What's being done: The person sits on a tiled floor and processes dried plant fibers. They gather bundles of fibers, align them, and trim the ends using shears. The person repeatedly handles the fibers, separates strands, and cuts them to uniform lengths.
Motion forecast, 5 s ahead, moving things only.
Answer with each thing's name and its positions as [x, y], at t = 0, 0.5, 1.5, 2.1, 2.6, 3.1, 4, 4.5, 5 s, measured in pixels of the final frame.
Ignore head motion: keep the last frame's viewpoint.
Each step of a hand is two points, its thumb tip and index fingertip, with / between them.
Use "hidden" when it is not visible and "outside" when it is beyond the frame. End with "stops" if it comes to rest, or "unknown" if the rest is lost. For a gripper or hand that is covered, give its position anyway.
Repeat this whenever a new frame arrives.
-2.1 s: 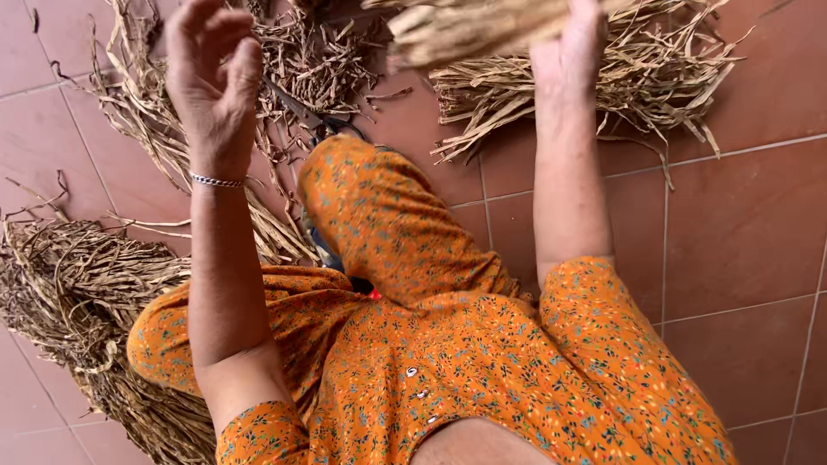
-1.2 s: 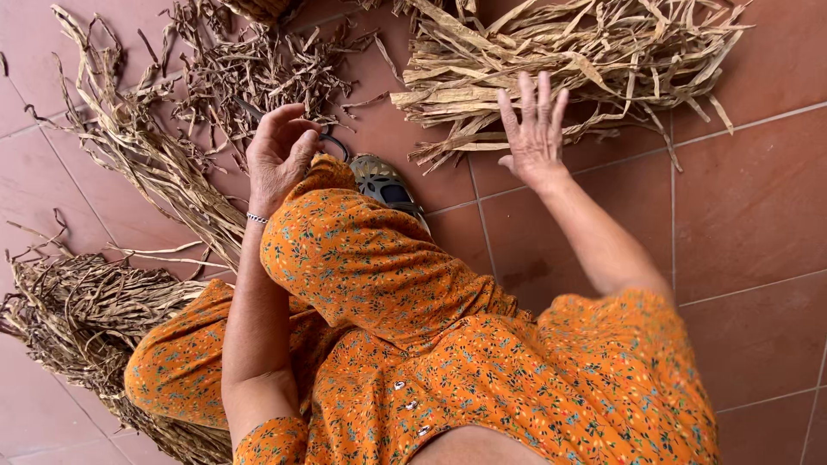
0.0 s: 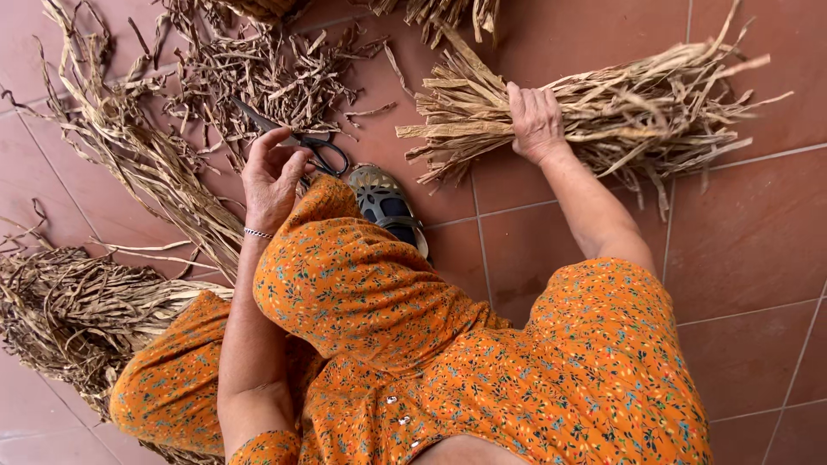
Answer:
large bundle of trimmed dried fibers: [575, 114] [565, 119] [465, 101] [424, 83] [388, 67] [382, 53] [339, 21] [240, 52] [152, 90]
left hand: [301, 152]/[288, 130] [305, 152]/[290, 127] [357, 127]/[340, 81] [383, 112]/[360, 41] [380, 111]/[365, 85] [383, 105]/[367, 39] [396, 84]/outside [315, 45]/[299, 35] [160, 66]/[170, 38]
right hand: [523, 126]/[514, 82] [510, 144]/[499, 88] [441, 90]/[430, 70] [402, 96]/[396, 85] [404, 142]/[413, 136] [433, 72]/[405, 28] [378, 42]/[374, 9] [283, 107]/[285, 13] [409, 2]/outside

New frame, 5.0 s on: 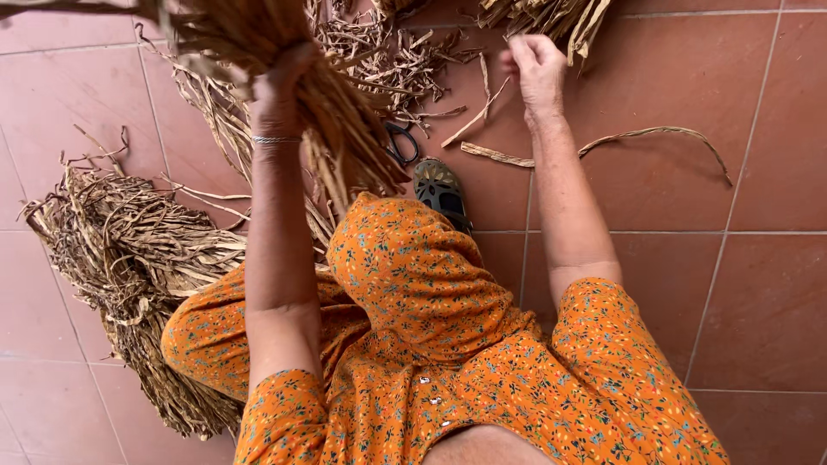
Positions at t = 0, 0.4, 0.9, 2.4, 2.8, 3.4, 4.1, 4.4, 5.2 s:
large bundle of trimmed dried fibers: [278, 65] [258, 78] [270, 92] [221, 43] [224, 37] [268, 18] outside outside outside
short thin fiber strand: [481, 115] [491, 108] [615, 156] hidden hidden hidden hidden hidden hidden
long curved fiber strand: [598, 142] [598, 142] [606, 147] [173, 65] outside outside [194, 75] [196, 62] [230, 75]
left hand: [272, 49]/[286, 29] [293, 84]/[264, 51] [282, 100]/[283, 82] [211, 26]/outside [216, 23]/[227, 7] [282, 13]/outside outside [361, 20]/[334, 10] outside/[347, 16]
right hand: [504, 42]/[503, 39] [502, 69]/[506, 53] [596, 137]/[606, 149] [258, 11]/outside outside outside [317, 56]/[304, 53] outside [308, 52]/[316, 40]

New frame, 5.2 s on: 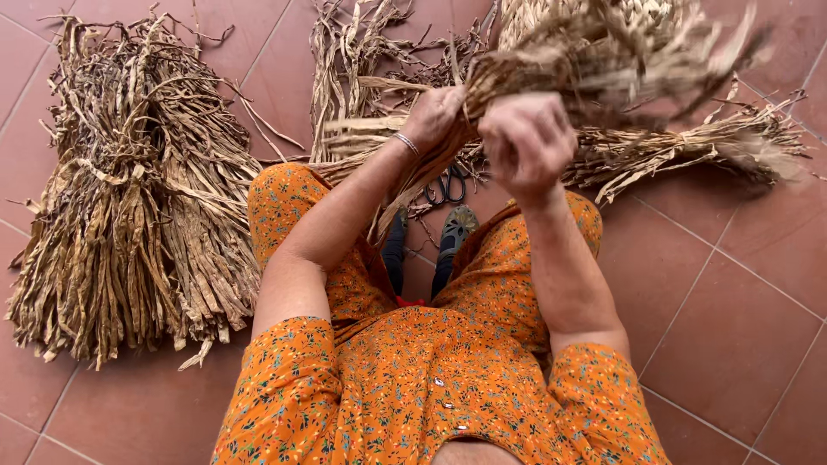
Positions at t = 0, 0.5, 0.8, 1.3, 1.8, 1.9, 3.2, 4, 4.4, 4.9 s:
large bundle of trimmed dried fibers: [491, 90] [495, 108] [512, 114] [467, 96] [452, 80] [453, 80] [475, 117] [498, 102] [502, 94] [565, 99]
long curved fiber strand: [468, 103] [469, 130] [479, 148] [460, 108] [450, 89] [450, 89] hidden [469, 93] [472, 88] hidden
left hand: [463, 84]/[464, 106] [472, 87]/[470, 86] [486, 107]/[493, 104] [460, 68]/[466, 69] [428, 46]/[433, 63] [429, 48]/[434, 67] [437, 113]/[449, 107] [454, 82]/[462, 75] [455, 71]/[462, 70] [427, 70]/[430, 61]
right hand: [489, 119]/[494, 116] [491, 91]/[490, 103] [483, 82]/[480, 88] [517, 76]/[513, 80] [472, 94]/[476, 91] [473, 92]/[479, 91] [465, 134]/[466, 108] [481, 113]/[489, 85] [490, 107]/[509, 67] [566, 85]/[570, 70]

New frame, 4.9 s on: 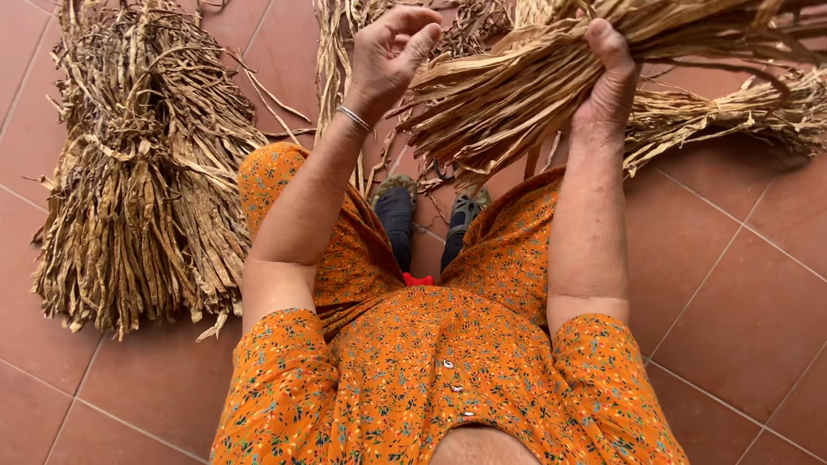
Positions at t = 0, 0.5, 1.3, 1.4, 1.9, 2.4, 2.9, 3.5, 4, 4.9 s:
large bundle of trimmed dried fibers: [588, 54] [535, 57] [474, 62] [467, 61] [488, 61] [520, 51] [511, 46] [512, 48] [452, 52] [409, 42]
left hand: [434, 26]/[437, 16] [477, 62]/[492, 29] [408, 62]/[405, 80] [413, 54]/[403, 69] [427, 87]/[424, 97] [452, 56]/[455, 58] [485, 42]/[468, 55] [479, 50]/[481, 36] [472, 39]/outside outside
right hand: [590, 37]/[595, 20] [510, 70]/[545, 22] [432, 91]/[448, 54] [425, 94]/[440, 60] [449, 89]/[474, 45] [502, 61]/[509, 49] [512, 59]/[521, 24] [514, 48]/[511, 21] [428, 108]/[487, 9] [447, 88]/[478, 87]

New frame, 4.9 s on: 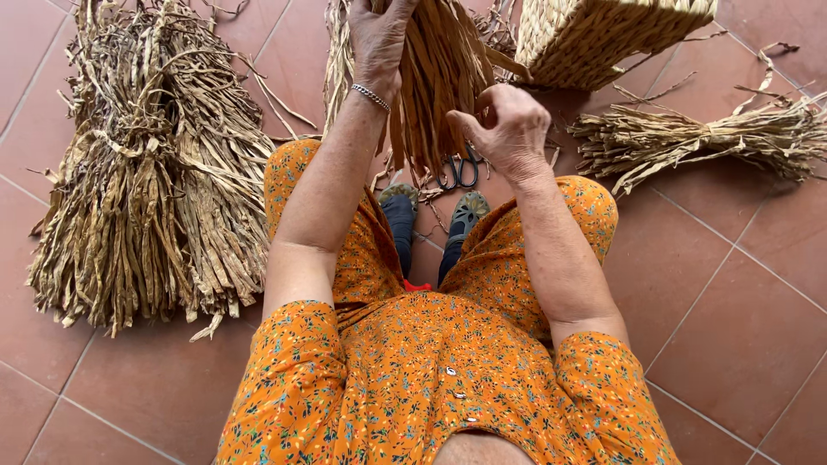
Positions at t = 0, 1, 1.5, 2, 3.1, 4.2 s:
large bundle of trimmed dried fibers: [420, 58] [412, 59] [416, 60] [418, 54] [706, 177] [695, 218]
left hand: outside outside outside outside [343, 50]/[341, 45] [351, 172]/[333, 164]
right hand: [456, 104]/[486, 104] [453, 140]/[471, 136] [455, 114]/[461, 117] [473, 111]/[495, 102] [667, 197]/[698, 197] [656, 186]/[676, 176]

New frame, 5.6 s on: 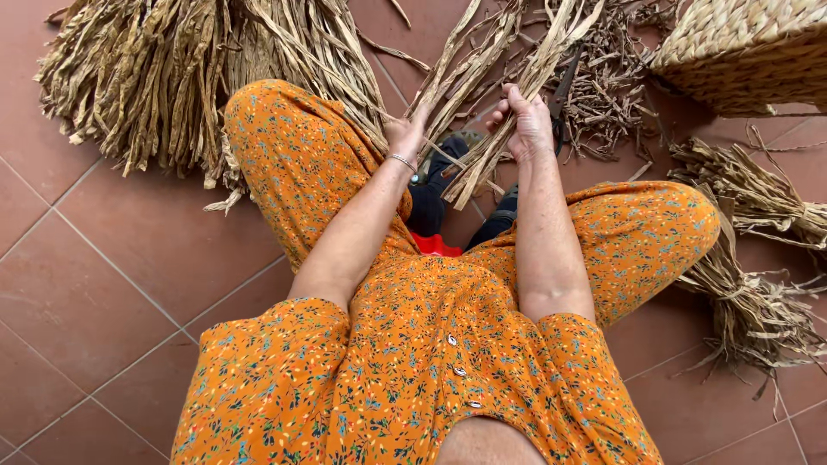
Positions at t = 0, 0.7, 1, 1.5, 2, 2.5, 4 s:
small bunch of long dried fibers: [523, 90] [488, 83] [488, 94] [483, 94] [472, 77] [475, 75] [508, 95]
left hand: [433, 100]/[417, 117] [518, 91]/[503, 76] [500, 90]/[520, 58] [494, 101]/[509, 70] [492, 50]/[489, 36] [500, 51]/[505, 64] [449, 175]/[442, 181]
right hand: [511, 81]/[505, 83] [476, 121]/[480, 107] [488, 130]/[487, 121] [518, 116]/[515, 113] [478, 157]/[497, 125] [544, 122]/[541, 112] [517, 64]/[511, 65]

